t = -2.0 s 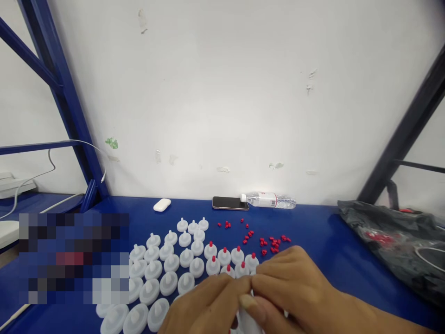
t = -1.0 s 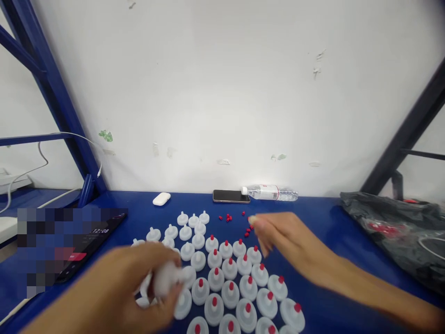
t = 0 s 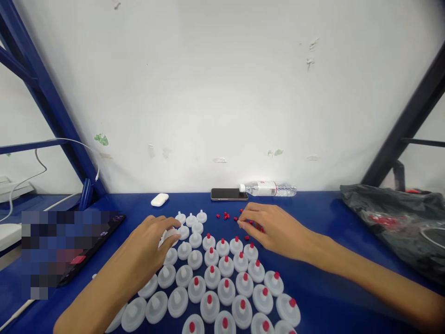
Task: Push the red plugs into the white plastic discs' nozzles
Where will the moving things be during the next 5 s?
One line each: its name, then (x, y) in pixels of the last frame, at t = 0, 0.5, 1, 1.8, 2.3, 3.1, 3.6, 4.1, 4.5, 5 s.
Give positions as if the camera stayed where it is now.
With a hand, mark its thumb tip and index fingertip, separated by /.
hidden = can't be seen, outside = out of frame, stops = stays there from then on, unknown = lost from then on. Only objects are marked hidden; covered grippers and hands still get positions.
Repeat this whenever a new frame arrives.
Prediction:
white plastic nozzle disc: (251, 252) (251, 252) (251, 254) (231, 264) (221, 285) (166, 239) (169, 241) hidden hidden hidden
white plastic nozzle disc: (236, 246) (236, 246) (236, 246) (236, 246) (236, 246) (236, 246) (237, 243) (222, 255) (169, 245) (179, 259)
left hand: (178, 230)/(180, 227) (182, 225)/(181, 228) (191, 230)/(191, 234) (233, 264)/(240, 251) unknown
right hand: (242, 223)/(240, 227) (240, 231)/(238, 235) (240, 246)/(254, 248) (235, 251)/(253, 269) (232, 279)/(238, 293) (236, 232)/(232, 231) (234, 237)/(234, 241) (231, 249)/(225, 249) (255, 211)/(250, 217) (238, 247)/(260, 254)

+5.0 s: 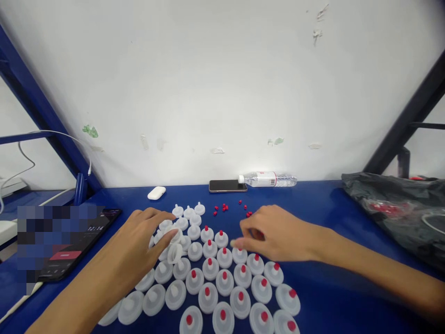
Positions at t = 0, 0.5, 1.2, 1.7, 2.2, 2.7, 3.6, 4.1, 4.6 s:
white plastic nozzle disc: (255, 264) (255, 264) (240, 264) (243, 294) (235, 262) (230, 244) (237, 229) stops
white plastic nozzle disc: (239, 254) (238, 248) (240, 250) (243, 252) (243, 252) (243, 252) (236, 258) (235, 280) hidden
left hand: (177, 227)/(177, 221) (224, 250)/(231, 246) (237, 270)/(238, 246) unknown
right hand: (236, 240)/(258, 246) (237, 237)/(259, 247) (236, 240)/(272, 261) (240, 284)/(292, 293) (242, 202)/(259, 215) (235, 229)/(255, 243) (234, 230)/(263, 245) (233, 262)/(269, 285) (247, 201)/(257, 208)

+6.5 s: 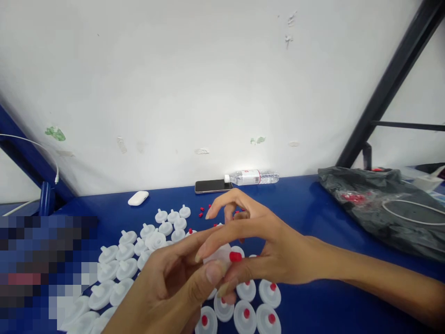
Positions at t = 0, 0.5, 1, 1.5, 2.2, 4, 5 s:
white plastic nozzle disc: (219, 259) (217, 251) (215, 251) (214, 251) (255, 247) (254, 243) (254, 243)
right hand: (220, 289)/(205, 261) (217, 239)/(243, 260) (228, 208)/(235, 208) (219, 241)/(245, 250) (241, 245)/(280, 235) (248, 165)/(265, 184) (253, 257)/(284, 248)

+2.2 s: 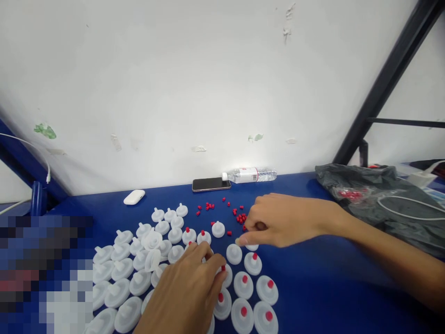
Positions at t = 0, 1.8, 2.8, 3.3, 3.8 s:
white plastic nozzle disc: (253, 263) (253, 263) (253, 261) (226, 258) hidden
right hand: (238, 243)/(277, 232) (244, 162)/(262, 181) (250, 254)/(281, 245) (229, 248)/(257, 254) (231, 200)/(248, 209)

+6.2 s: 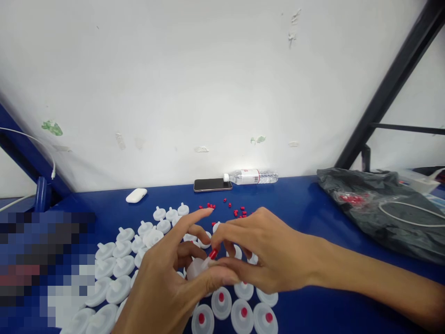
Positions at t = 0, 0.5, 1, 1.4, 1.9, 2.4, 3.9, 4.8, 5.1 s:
white plastic nozzle disc: (199, 269) (216, 264) (181, 262) (203, 242) (212, 247) (211, 242) (216, 253) stops
white plastic nozzle disc: hidden hidden hidden hidden (192, 249) hidden (181, 246) (190, 239) hidden
small red plug: (213, 254) (230, 247) hidden hidden hidden hidden hidden hidden hidden
left hand: (234, 261)/(210, 214) (217, 255)/(222, 246) (204, 253)/(199, 262) (208, 243)/(206, 218) (191, 241)/(197, 242) (196, 234)/(206, 235) (204, 247)/(198, 252) (194, 235)/(199, 233) (210, 235)/(201, 217)
right hand: (217, 266)/(218, 258) (218, 257)/(245, 267) (243, 172)/(258, 195) (222, 217)/(232, 226) (212, 243)/(226, 245) (206, 255)/(202, 233) (232, 182)/(238, 197) (211, 234)/(204, 226) (211, 229)/(208, 227)

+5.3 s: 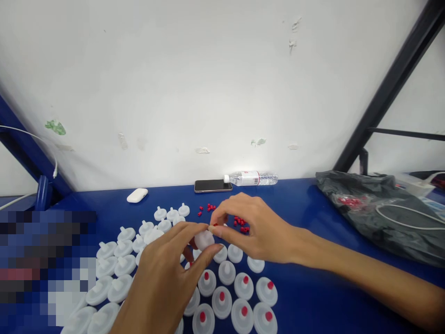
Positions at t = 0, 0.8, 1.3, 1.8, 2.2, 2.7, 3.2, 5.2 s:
white plastic nozzle disc: (204, 240) (217, 263) (233, 286) (206, 264) (209, 252) (211, 260) stops
white plastic nozzle disc: hidden hidden (191, 235) (191, 235) (199, 234) (208, 231) (218, 229) (189, 259)
small red plug: (212, 236) (222, 243) hidden hidden hidden hidden hidden hidden
left hand: (215, 239)/(212, 233) (229, 267)/(222, 248) (251, 285)/(246, 288) (223, 263)/(228, 266) (205, 243)/(216, 239) (165, 252)/(194, 225) (198, 233)/(206, 229) (202, 249)/(196, 251)
right hand: (213, 231)/(214, 232) (215, 252)/(242, 257) (229, 271)/(276, 285) (233, 201)/(257, 218) (231, 218)/(240, 220) (229, 219)/(241, 229) (216, 247)/(208, 220) (235, 197)/(267, 214)

